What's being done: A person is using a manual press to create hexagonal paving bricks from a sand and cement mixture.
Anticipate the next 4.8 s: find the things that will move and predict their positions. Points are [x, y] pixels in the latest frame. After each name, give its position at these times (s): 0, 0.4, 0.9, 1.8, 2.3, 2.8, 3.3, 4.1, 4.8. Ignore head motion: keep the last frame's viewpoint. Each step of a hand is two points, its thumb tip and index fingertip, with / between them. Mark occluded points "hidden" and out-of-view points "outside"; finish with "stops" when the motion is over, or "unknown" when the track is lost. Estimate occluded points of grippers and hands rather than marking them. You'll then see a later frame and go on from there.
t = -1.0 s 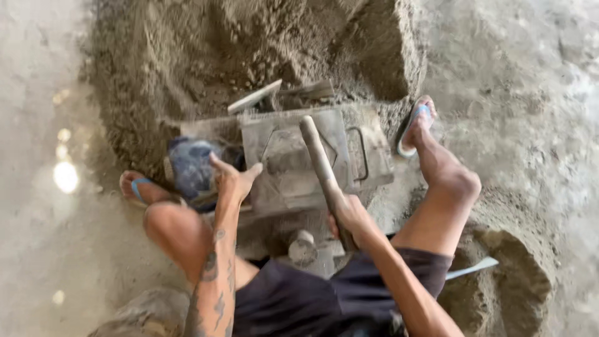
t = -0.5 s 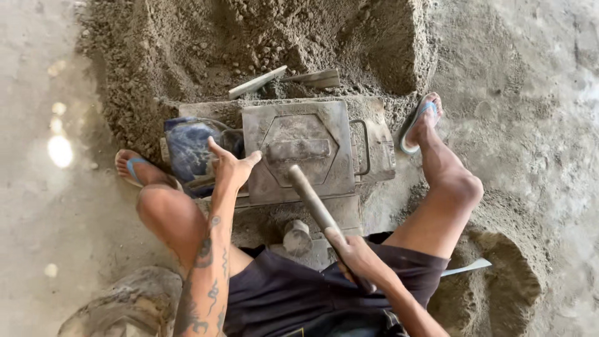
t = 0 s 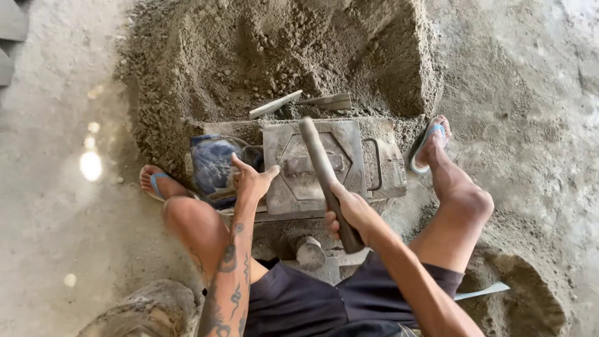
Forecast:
cylindrical tamping rod: [329, 183] [319, 193] [392, 197] [397, 167] stops
square metal mold with handles: [314, 167] [315, 165] [313, 166] [302, 179] [316, 198] [319, 258] [313, 245] [309, 236] [309, 236]
hexagonal press lid with grip: [314, 166] [314, 166] [314, 166] [314, 166] [317, 200] [320, 260] [319, 255] stops
left hand: [277, 168]/[233, 155] [276, 167]/[232, 154] [281, 167]/[238, 155] [234, 157]/[241, 182] [250, 188]/[248, 204] [247, 236]/[256, 266] [256, 233]/[265, 252] [292, 228]/[289, 222] [330, 270]/[321, 243]
right hand: [329, 178]/[326, 210] [320, 200]/[318, 231] [401, 188]/[386, 222] [395, 179]/[404, 185] [368, 163]/[365, 174] [376, 219]/[374, 230] [359, 225]/[359, 235] [345, 222]/[342, 214] [331, 269]/[328, 245]

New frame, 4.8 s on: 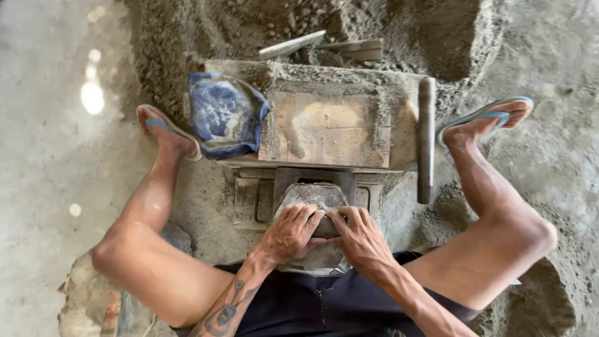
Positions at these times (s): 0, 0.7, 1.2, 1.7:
square metal mold with handles: [314, 198] [314, 198] [314, 198] [327, 202]
hexagonal press lid with grip: [314, 225] [205, 104] [229, 109] [229, 109]
left hand: [328, 242]/[322, 211] [223, 98]/[201, 94] [214, 180]/[222, 182] [266, 189]/[271, 188]
right hand: [329, 241]/[330, 214] [236, 112]/[215, 83] [323, 117]/[315, 107] [389, 186]/[379, 185]

